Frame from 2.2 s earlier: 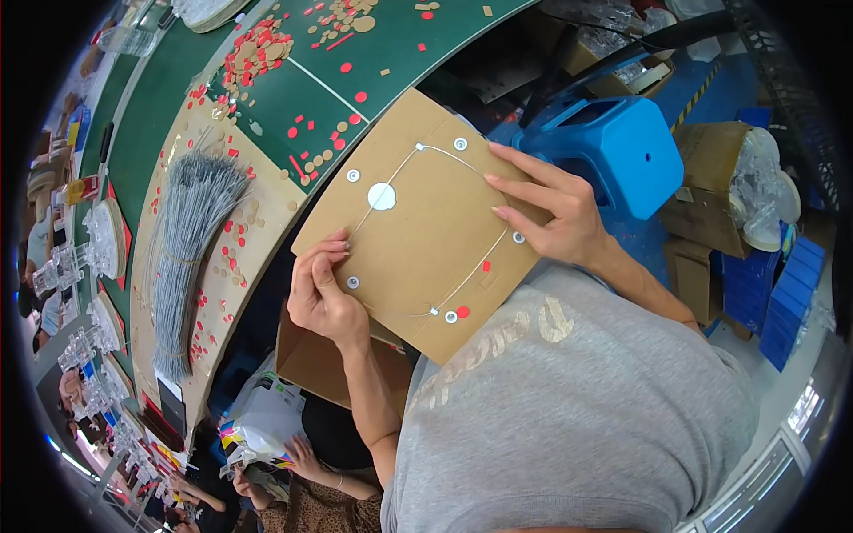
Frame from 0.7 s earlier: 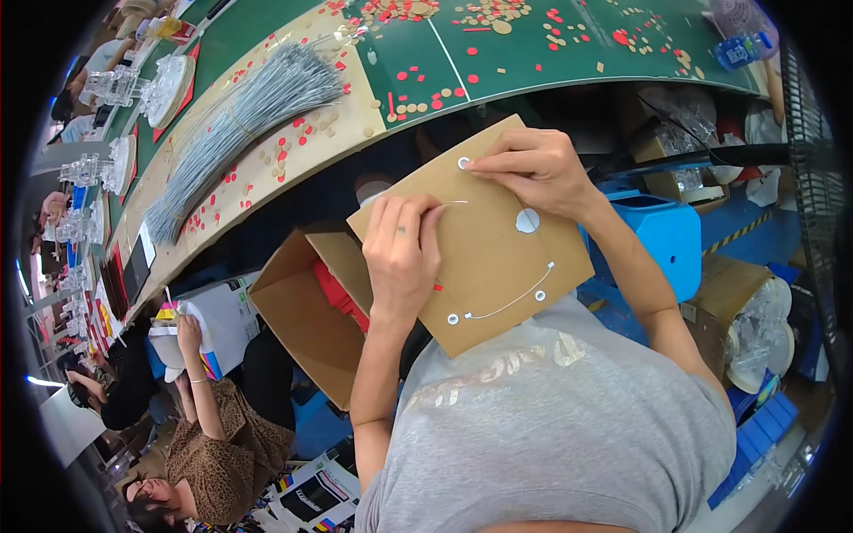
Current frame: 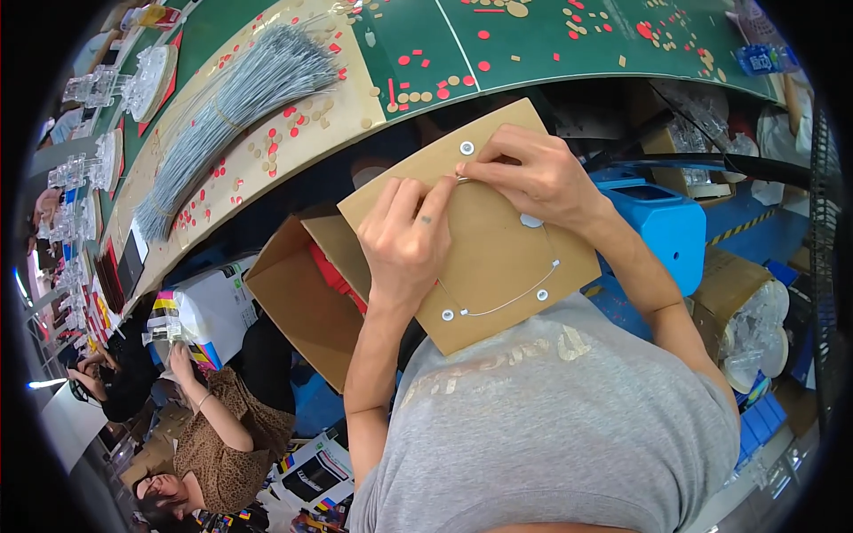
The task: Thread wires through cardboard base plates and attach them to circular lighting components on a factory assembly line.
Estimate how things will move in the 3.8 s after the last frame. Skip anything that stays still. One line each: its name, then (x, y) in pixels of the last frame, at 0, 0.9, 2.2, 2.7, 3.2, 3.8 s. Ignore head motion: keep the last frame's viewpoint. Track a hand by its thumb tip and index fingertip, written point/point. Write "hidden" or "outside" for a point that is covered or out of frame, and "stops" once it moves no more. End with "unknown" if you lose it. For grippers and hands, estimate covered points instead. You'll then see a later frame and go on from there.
cardboard plate wired to a round lamp: (473, 233) (478, 238) (483, 220) (485, 216) (481, 214) (480, 209)
left hand: (438, 190)/(445, 178) (439, 205)/(445, 170) (460, 188)/(457, 172) (436, 175)/(457, 140) (433, 181)/(454, 148) (449, 191)/(448, 150)
right hand: (482, 177)/(462, 166) (478, 180)/(473, 168) (469, 159)/(468, 150) (463, 167)/(473, 153) (470, 158)/(466, 152) (469, 154)/(464, 145)

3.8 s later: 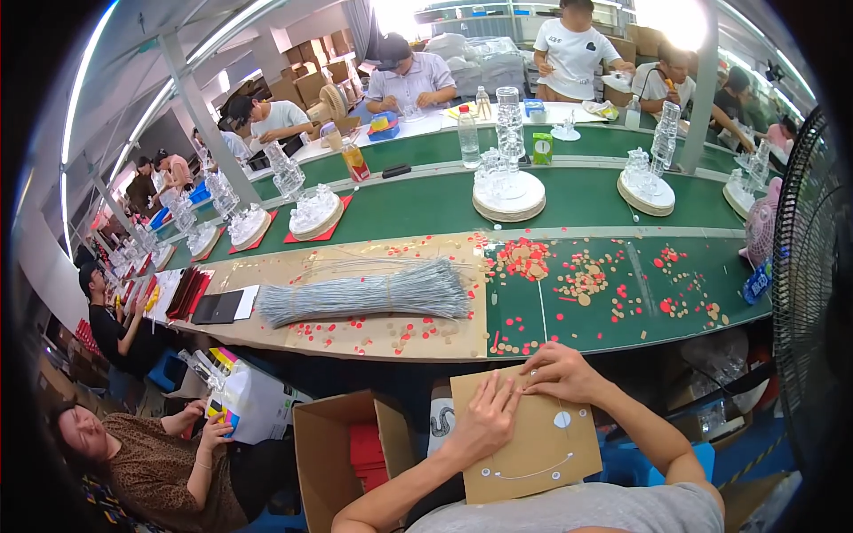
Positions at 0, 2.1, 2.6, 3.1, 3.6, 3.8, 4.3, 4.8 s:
cardboard plate wired to a round lamp: (525, 430) (461, 181) (402, 209) stops
stack of red cardboard plates: hidden (382, 443) (382, 443) (382, 443) (382, 443) (382, 443) (407, 451) (405, 445)
left hand: (508, 415)/(518, 387) (488, 345)/(481, 339) (401, 407)/(374, 396) (427, 493)/(413, 472) (394, 495)/(398, 491) (412, 477)/(415, 477) (423, 475)/(413, 487) (418, 449)/(410, 463)
right hand: (530, 393)/(529, 386) (433, 147)/(420, 146) (475, 278)/(457, 275) (442, 362)/(415, 356) (423, 362)/(383, 349) (444, 357)/(404, 344) (477, 346)/(426, 343) (470, 352)/(418, 344)

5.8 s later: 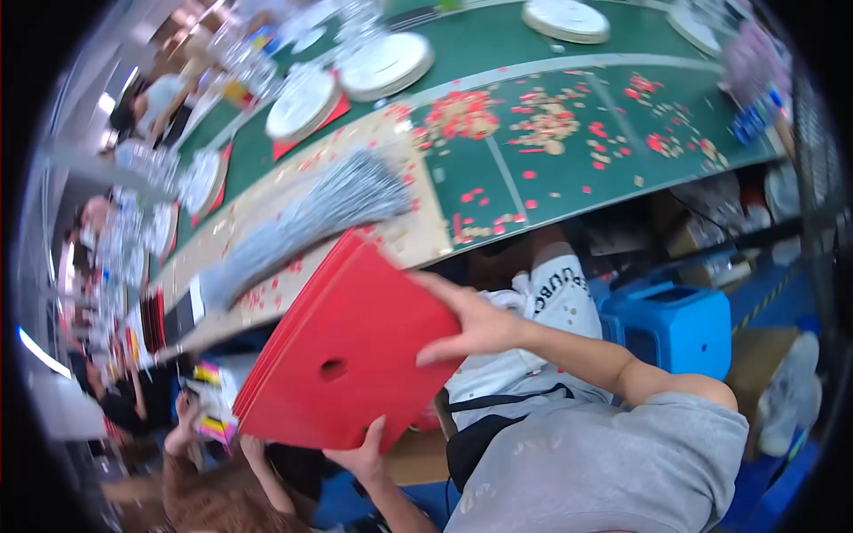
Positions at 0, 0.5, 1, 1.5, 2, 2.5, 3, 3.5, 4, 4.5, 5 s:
stack of red cardboard plates: (349, 346) (618, 117) (623, 130) stops
clear tower lamp with round white base: (385, 65) (385, 65) (385, 65) (385, 65) (369, 74) (429, 22) (683, 315) (608, 321) (507, 315) (522, 305) (505, 312)
left hand: (374, 413)/(329, 400) (463, 147)/(445, 105) (309, 24)/(313, 11) (268, 66)/(264, 61) outside/(297, 2) (206, 7)/(194, 6) (411, 344)/(444, 310) (520, 309)/(551, 304) (502, 370)/(450, 335) (484, 327)/(448, 273) (501, 388)/(500, 396)
right hand: (420, 364)/(404, 272) (655, 115)/(656, 99) outside outside (514, 271)/(499, 271) (553, 114)/(501, 102) (682, 300)/(661, 285) (648, 293)/(646, 254) (551, 324)/(549, 295) (540, 383)/(524, 371) (518, 389)/(513, 376)

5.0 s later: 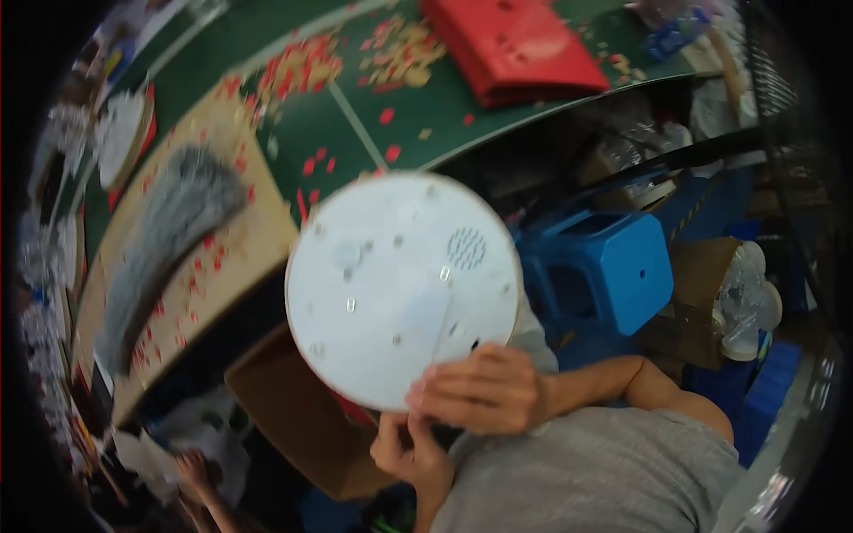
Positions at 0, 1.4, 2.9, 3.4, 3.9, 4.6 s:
clear tower lamp with round white base: (403, 289) (397, 286) (347, 199) (361, 200) (392, 259) (368, 252)
brown cardboard plate with punched holes: hidden (506, 169) (392, 302) (391, 305) (408, 338) (402, 319)
left hand: (414, 403)/(417, 408) (390, 388)/(412, 401) (359, 407)/(376, 393) (377, 394)/(346, 339) (346, 345)/(290, 291) (341, 326)/(297, 279)
right hand: (433, 407)/(420, 396) (676, 131)/(685, 101) (513, 349)/(505, 300) (532, 310)/(520, 285) (497, 300)/(460, 254) (450, 257)/(418, 212)

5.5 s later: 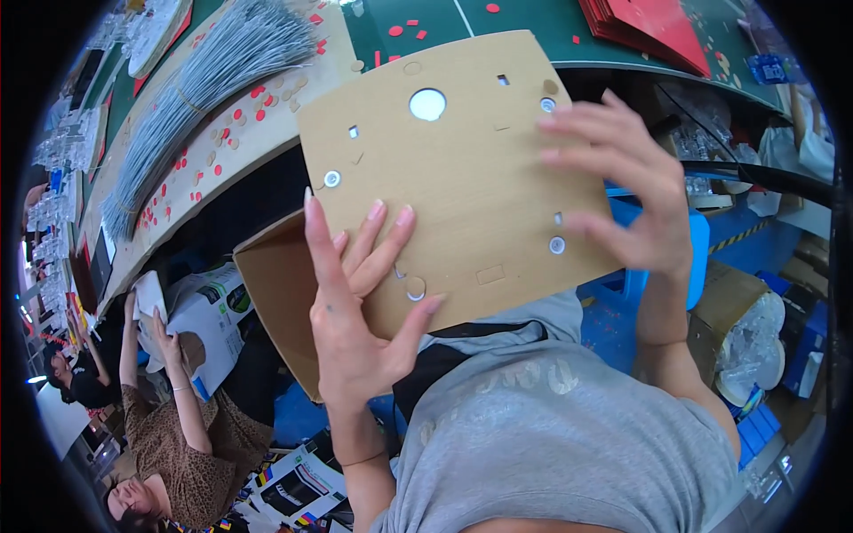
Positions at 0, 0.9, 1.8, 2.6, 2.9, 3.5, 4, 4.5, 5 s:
clear tower lamp with round white base: (428, 104) (449, 120) (418, 115) (441, 109) (425, 105) (422, 99) (423, 106) stops
brown cardboard plate with punched holes: (450, 187) (462, 188) (446, 182) (465, 184) (455, 177) (460, 171) (461, 182) (463, 179) (464, 172)
thin silver wire: hidden hidden outside outside (574, 46) hidden hidden (702, 179) (708, 175)
left hand: (430, 289)/(312, 191) (512, 302)/(496, 228) (487, 289)/(466, 220) (486, 283)/(476, 217) (477, 272)/(465, 208) (477, 276)/(475, 213) (491, 294)/(504, 227) (486, 311)/(535, 244) (489, 314)/(536, 243)
right hand: (560, 199)/(549, 150) outside outside (611, 10)/outside (757, 83)/(740, 57) unknown

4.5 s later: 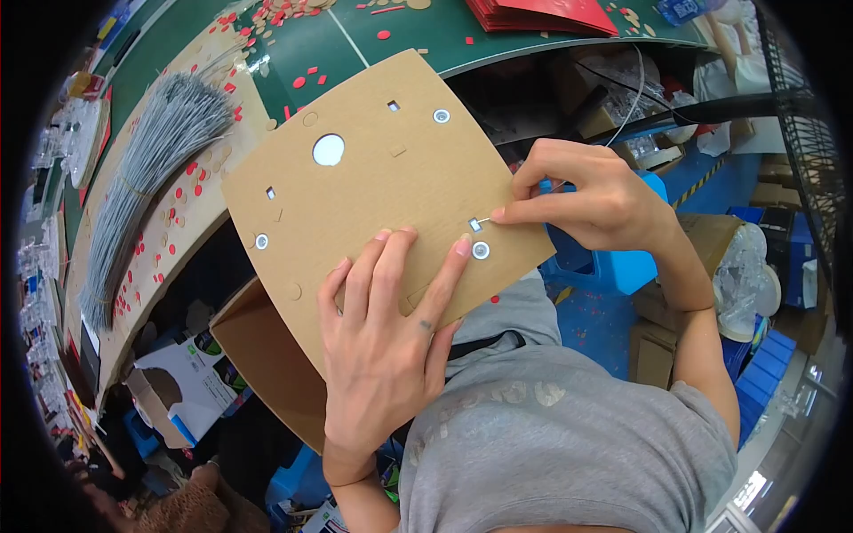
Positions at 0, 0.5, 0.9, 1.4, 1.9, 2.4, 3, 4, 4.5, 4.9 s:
clear tower lamp with round white base: (328, 149) (332, 148) (331, 149) (335, 149) (328, 139) (324, 143) (351, 130) (349, 134) stops
thin silver wire: (620, 131) (626, 125) (600, 117) (599, 122) (599, 124) (582, 131) (536, 176) (504, 199) (499, 201) (510, 198)
left hand: (439, 327)/(464, 249) (442, 330)/(466, 248) (443, 335)/(467, 247) (453, 335)/(441, 268) (437, 271)/(433, 221) (405, 265)/(427, 256) (361, 303)/(352, 298) (435, 343)/(368, 309) (426, 334)/(364, 308) (424, 332)/(358, 311)
right hand: (538, 214)/(502, 212) (534, 222)/(493, 219) (536, 221)/(498, 211) (545, 229)/(504, 208) (522, 239)/(497, 212) (504, 305)/(451, 197) (475, 283)/(420, 241) (462, 297)/(385, 279) (453, 300)/(390, 278) (444, 306)/(391, 284)

